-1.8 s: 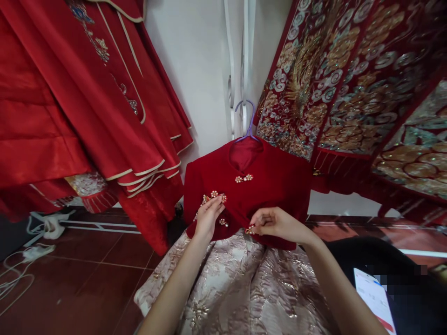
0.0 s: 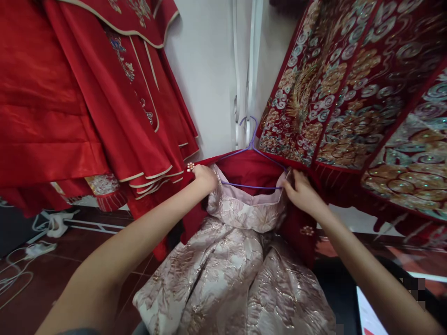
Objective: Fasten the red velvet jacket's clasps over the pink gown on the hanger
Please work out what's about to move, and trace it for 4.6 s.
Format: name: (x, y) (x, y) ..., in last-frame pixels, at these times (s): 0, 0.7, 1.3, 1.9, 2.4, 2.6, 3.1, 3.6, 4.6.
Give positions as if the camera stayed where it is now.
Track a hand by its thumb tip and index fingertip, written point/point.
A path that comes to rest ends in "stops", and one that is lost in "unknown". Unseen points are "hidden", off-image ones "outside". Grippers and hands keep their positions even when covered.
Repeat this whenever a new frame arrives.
red velvet jacket: (250, 175) (255, 179) (239, 198) stops
left hand: (213, 184)/(210, 181) (201, 172)/(201, 178) (199, 174)/(195, 175) (259, 205)/(253, 205) (256, 208)/(251, 212) (257, 208)/(253, 211) (260, 206)/(258, 210) (185, 178)/(184, 183) (209, 165)/(210, 169)
right hand: (283, 179)/(289, 169) (291, 184)/(296, 179) (303, 175)/(299, 176) (308, 206)/(304, 206) (334, 198)/(331, 199) (337, 201)/(333, 201) (293, 170)/(287, 170) (291, 169)/(287, 170) (289, 171)/(282, 172)

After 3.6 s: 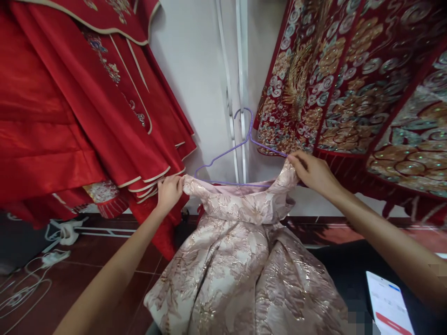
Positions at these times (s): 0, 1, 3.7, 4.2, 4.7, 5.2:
red velvet jacket: (227, 188) (227, 188) (251, 186) (253, 174) (249, 176) (248, 182)
pink brocade gown: (243, 259) (246, 260) (244, 273) stops
left hand: (183, 179)/(183, 183) (205, 163)/(207, 167) (200, 167)/(199, 166) (178, 159)/(178, 157) (220, 177)/(216, 179) (238, 200)/(231, 206)
right hand: (290, 159)/(286, 161) (288, 162)/(281, 164) (299, 170)/(299, 170) (328, 159)/(331, 155) (278, 182)/(281, 179) (264, 191)/(267, 179)

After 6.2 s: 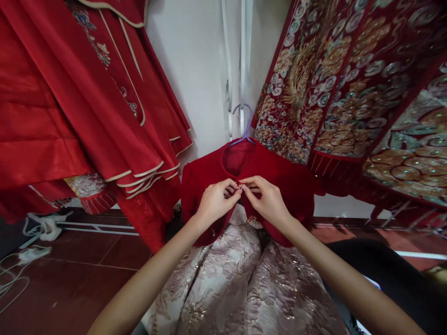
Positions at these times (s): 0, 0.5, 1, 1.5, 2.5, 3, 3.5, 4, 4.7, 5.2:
left hand: (241, 192)/(241, 192) (242, 192)/(241, 193) (247, 220)/(243, 193) (231, 244)/(237, 226) (215, 214)/(211, 208) (216, 212)/(214, 203) (216, 207)/(213, 203) (210, 217)/(208, 213) (225, 234)/(229, 228) (224, 236)/(221, 231)
right hand: (245, 188)/(240, 185) (247, 189)/(248, 180) (248, 214)/(253, 186) (285, 201)/(281, 193) (241, 224)/(231, 217) (220, 206)/(216, 204) (219, 204)/(213, 202) (231, 211)/(226, 204) (237, 237)/(236, 231) (232, 238)/(228, 233)

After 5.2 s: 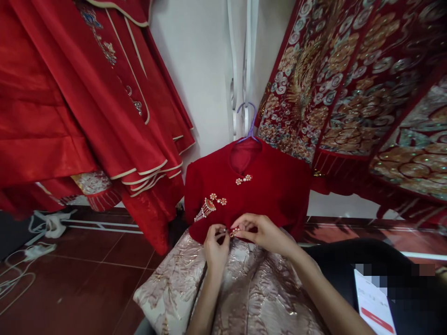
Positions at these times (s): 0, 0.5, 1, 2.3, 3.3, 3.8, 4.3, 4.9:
left hand: (228, 234)/(225, 229) (229, 231)/(226, 226) (227, 230)/(226, 225) (226, 231)/(226, 230) (228, 232)/(227, 233) (229, 231)/(228, 231) (220, 209)/(221, 208) (220, 203)/(220, 201)
right hand: (237, 236)/(233, 231) (233, 224)/(230, 222) (231, 224)/(229, 222) (235, 225)/(233, 222) (233, 231)/(233, 227) (235, 230)/(233, 228) (250, 242)/(248, 238) (246, 241)/(244, 237)

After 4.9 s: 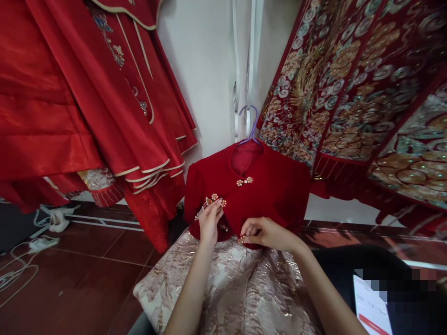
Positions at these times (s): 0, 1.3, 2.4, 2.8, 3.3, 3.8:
red velvet jacket: (248, 193) (248, 194) (250, 170) (260, 183) (267, 189) (267, 189)
pink brocade gown: (234, 286) (234, 286) (234, 286) (241, 257) stops
left hand: (220, 202)/(220, 200) (251, 182)/(252, 183) (203, 175)/(205, 166) (208, 164)/(201, 166) (204, 162)/(197, 164) (190, 186)/(185, 190)
right hand: (244, 241)/(242, 237) (257, 203)/(258, 201) (294, 169)/(293, 161) (293, 180)/(293, 177) (297, 175)/(296, 178) (313, 181)/(309, 178)

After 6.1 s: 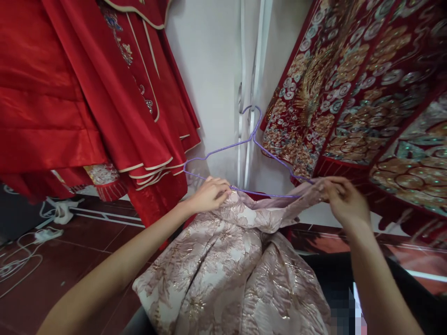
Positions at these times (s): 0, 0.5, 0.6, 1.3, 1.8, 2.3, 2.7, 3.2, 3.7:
red velvet jacket: (257, 196) (257, 196) (257, 196) (257, 196) (257, 196) (257, 196) (257, 196) (248, 193) (253, 187)
pink brocade gown: (237, 261) (241, 256) (241, 255) (240, 257) (238, 255) (240, 256) (240, 256) (239, 251) (239, 251)
left hand: (230, 192)/(228, 197) (216, 175)/(218, 176) (197, 171)/(200, 172) (196, 160)/(201, 161) (188, 178)/(190, 181) (209, 157)/(211, 161) (210, 175)/(206, 171) (206, 202)/(203, 199) (208, 165)/(206, 165)

